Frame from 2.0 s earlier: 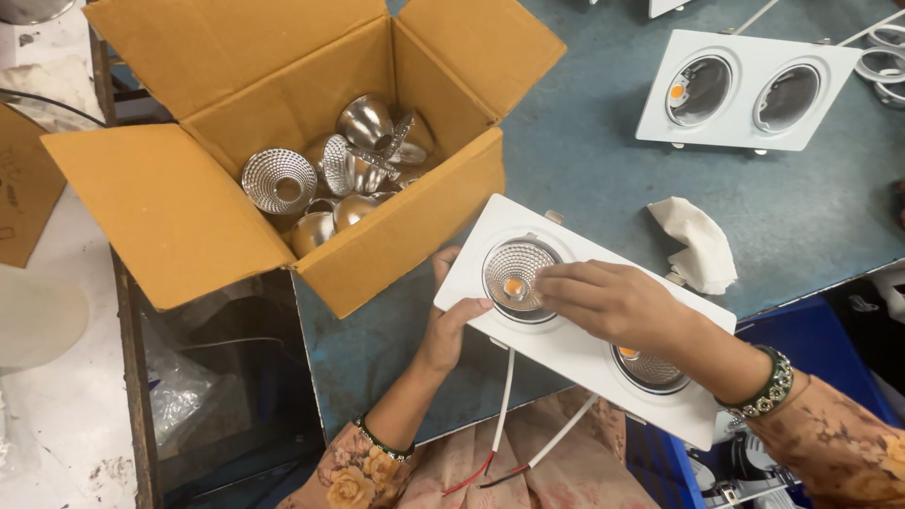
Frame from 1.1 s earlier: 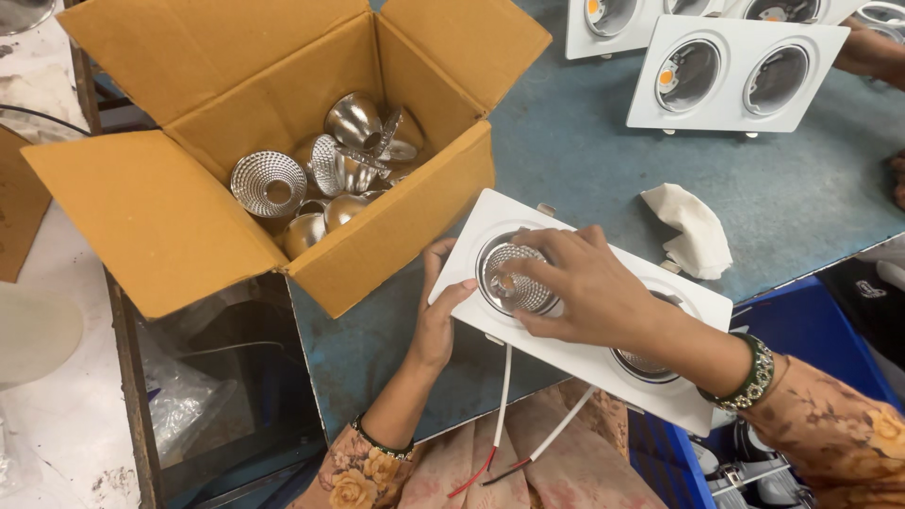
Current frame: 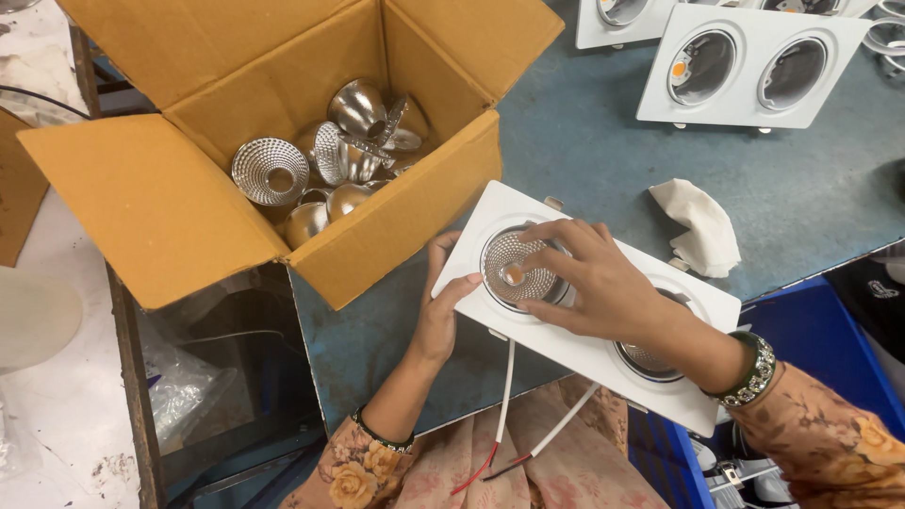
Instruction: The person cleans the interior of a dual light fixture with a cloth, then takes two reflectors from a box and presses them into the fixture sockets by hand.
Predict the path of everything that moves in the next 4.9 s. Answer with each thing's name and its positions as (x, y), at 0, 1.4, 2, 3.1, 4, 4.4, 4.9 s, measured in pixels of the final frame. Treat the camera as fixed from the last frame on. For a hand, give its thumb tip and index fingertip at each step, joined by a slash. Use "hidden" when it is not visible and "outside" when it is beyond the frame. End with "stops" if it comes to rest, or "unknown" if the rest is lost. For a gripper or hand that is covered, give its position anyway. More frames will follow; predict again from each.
white dual light fixture: (585, 305) (590, 309) (590, 306) (589, 307) (714, 326) outside outside
silver faceted reflector cup: (522, 267) (526, 272) (526, 265) (527, 265) (626, 280) outside outside
left hand: (472, 275)/(469, 239) (509, 248)/(501, 192) (503, 252)/(492, 194) (498, 251)/(492, 210) (448, 145)/(494, 159) (511, 319)/(503, 284) (506, 353)/(499, 313)
right hand: (525, 311)/(520, 272) (552, 374)/(532, 273) (566, 383)/(547, 302) (552, 380)/(523, 317) (678, 296)/(671, 257) (904, 308)/outside outside

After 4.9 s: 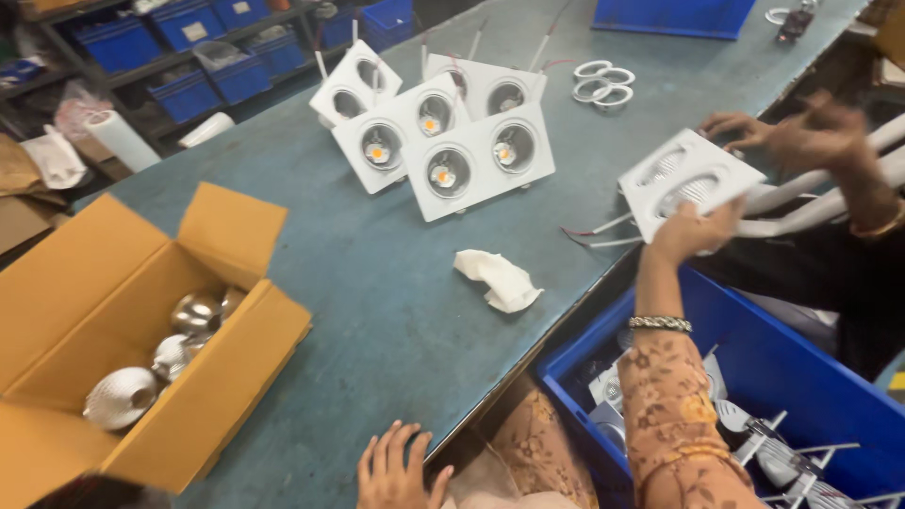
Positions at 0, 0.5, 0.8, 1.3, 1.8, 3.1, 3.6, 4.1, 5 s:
white dual light fixture: (686, 184) (620, 127) (598, 128) stops
white dual light fixture: (481, 160) (481, 160) (481, 160) (484, 166) (431, 247) (411, 326) stops
white cloth: (498, 279) (498, 279) (498, 279) (498, 279) (498, 279) (501, 355) (460, 361) (475, 374) (454, 357)
silver faceted reflector cup: (665, 165) (607, 104) (581, 81) (581, 81) hidden hidden hidden hidden hidden
left hand: (450, 466)/(426, 428) (439, 447)/(437, 434) (464, 439)/(457, 424) (477, 439)/(470, 424) (485, 487)/(450, 437) (402, 386)/(376, 354) (402, 410)/(375, 364) (403, 418)/(382, 374) (405, 423)/(384, 375)
right hand: (689, 196)/(732, 161) (630, 162)/(692, 150) (540, 144)/(606, 109) (429, 207)/(448, 185) (436, 321)/(437, 282) (526, 339)/(505, 317) (494, 402)/(479, 391) (493, 379)/(491, 359) (435, 373)/(421, 353)

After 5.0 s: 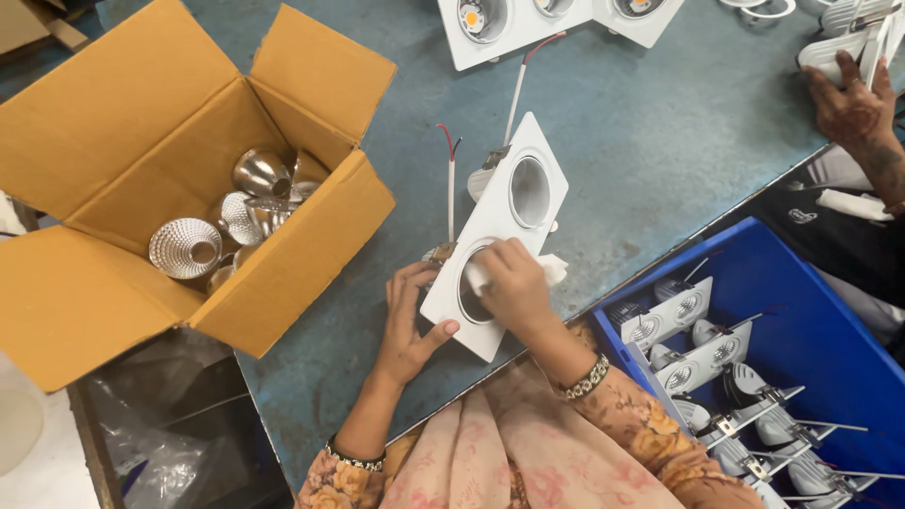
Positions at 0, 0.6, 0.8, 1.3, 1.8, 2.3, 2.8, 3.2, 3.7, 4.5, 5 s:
white cloth: (530, 271) (525, 288) (519, 294) (513, 285) (512, 286) (495, 309) (500, 299) (493, 299) stops
right hand: (486, 280)/(479, 259) (486, 305)/(472, 286) (490, 330)/(467, 299) (495, 327)/(471, 317) (489, 330)/(462, 292) (489, 328)/(464, 305) (485, 332)/(467, 285) (488, 330)/(470, 283) (473, 337)/(451, 312) (485, 333)/(470, 303) (499, 316)/(482, 295)

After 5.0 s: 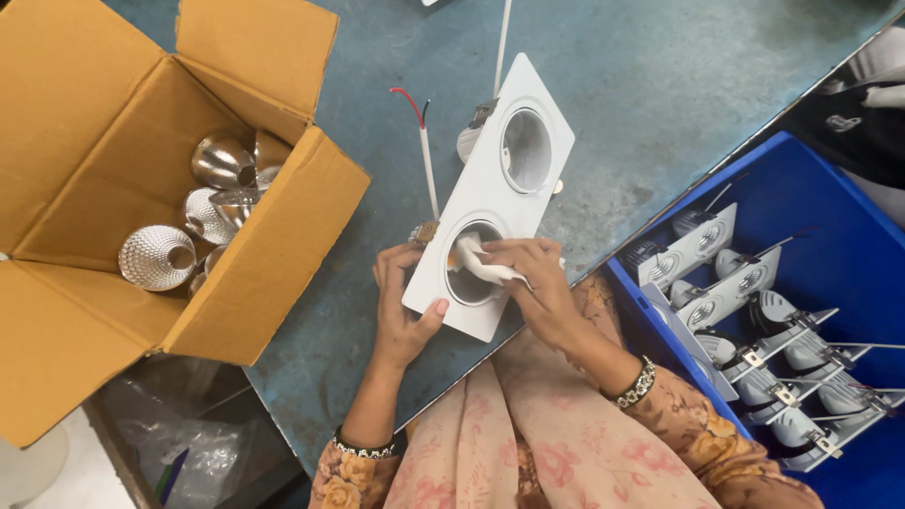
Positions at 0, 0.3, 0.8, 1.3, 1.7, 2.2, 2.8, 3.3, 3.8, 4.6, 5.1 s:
white dual light fixture: (492, 197) (495, 197) (493, 199) (493, 197) (493, 197) (503, 195) (496, 195) (464, 221) (443, 241) (442, 250) (440, 250)
white cloth: (495, 266) (501, 273) (498, 267) (514, 239) (511, 247) (510, 253) (587, 169) (575, 189) (579, 202) (525, 203) (520, 202)
left hand: (450, 300)/(425, 255) (454, 304)/(428, 259) (451, 307)/(426, 261) (449, 302)/(427, 259) (450, 298)/(429, 256) (462, 279)/(439, 241) (472, 273)/(427, 223) (405, 278)/(397, 234) (384, 307)/(381, 267) (381, 328)/(374, 285) (380, 329)/(376, 284)
right hand: (503, 279)/(483, 260) (484, 300)/(461, 279) (491, 301)/(460, 265) (492, 306)/(470, 279) (488, 298)/(457, 259) (506, 269)/(488, 254) (598, 146)/(610, 120) (621, 147)/(594, 136) (624, 168)/(603, 149) (507, 246)/(478, 207) (496, 243)/(472, 218)

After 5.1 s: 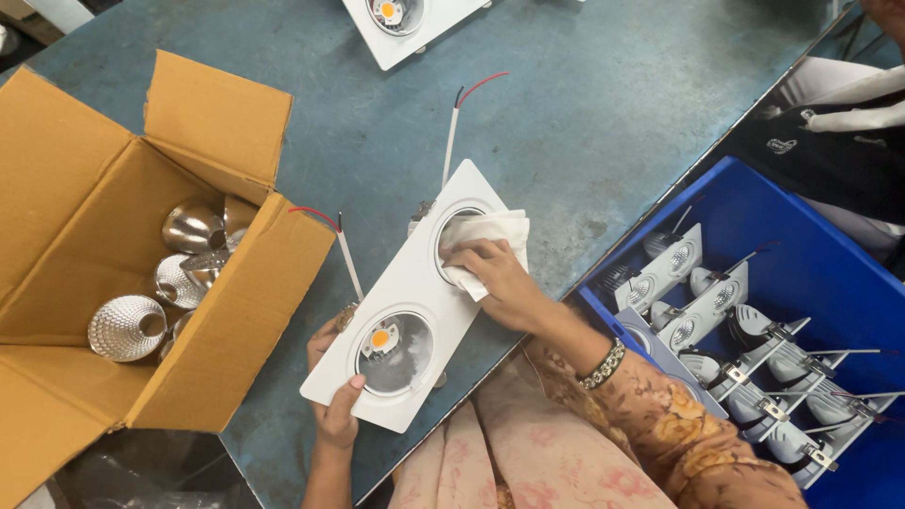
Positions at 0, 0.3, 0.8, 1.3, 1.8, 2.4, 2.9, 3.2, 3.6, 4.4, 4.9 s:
white dual light fixture: (416, 294) (412, 292) (416, 287) (416, 285) (413, 284) (412, 285) (409, 285) (409, 285) (409, 285) (440, 278) (489, 235)
white cloth: (489, 242) (492, 229) (491, 229) (482, 242) (491, 236) (489, 233) (503, 228) (505, 234) (481, 244) (552, 215) (552, 215)
left hand: (360, 379)/(355, 333) (357, 377)/(351, 328) (364, 378)/(357, 329) (364, 374)/(358, 325) (360, 376)/(359, 328) (360, 377)/(355, 330) (359, 379)/(352, 329) (360, 378)/(353, 327) (360, 378)/(354, 327) (385, 346)/(379, 311) (401, 272)/(410, 258)
right hand: (470, 283)/(445, 261) (489, 270)/(445, 241) (472, 291)/(450, 240) (471, 250)/(463, 226) (444, 273)/(442, 242) (448, 277)/(444, 261) (456, 265)/(452, 248) (454, 270)/(459, 260) (504, 235)/(482, 232) (492, 198)/(507, 158) (510, 147)/(518, 105)

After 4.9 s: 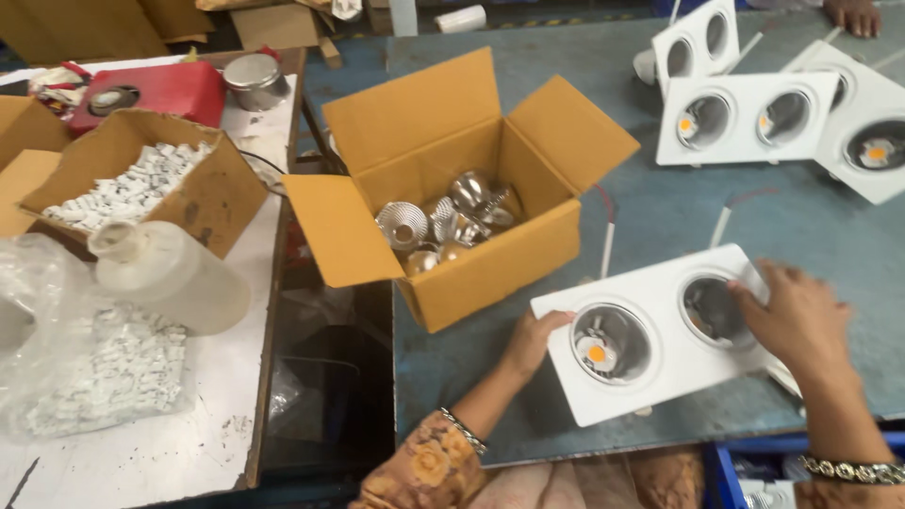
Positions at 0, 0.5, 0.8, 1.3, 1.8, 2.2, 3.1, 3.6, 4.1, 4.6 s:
white dual light fixture: (662, 332) (697, 343) (698, 346) (671, 341) (661, 343) stops
silver faceted reflector cup: (402, 225) (411, 227) (414, 225) (644, 322) (617, 341) stops
left hand: (569, 313)/(580, 307) (597, 319)/(609, 313) (603, 317)/(609, 313) (577, 314)/(592, 305) (564, 319)/(581, 313) (569, 325)/(583, 322) stops
right hand: (727, 273)/(754, 245) (436, 248)/(429, 210) (435, 236)/(418, 197) (650, 369)/(656, 288) (602, 385)/(605, 322) (626, 400)/(628, 373) (614, 392)/(608, 360) (631, 405)/(602, 342) (612, 392)/(603, 346) (606, 395)/(608, 343)

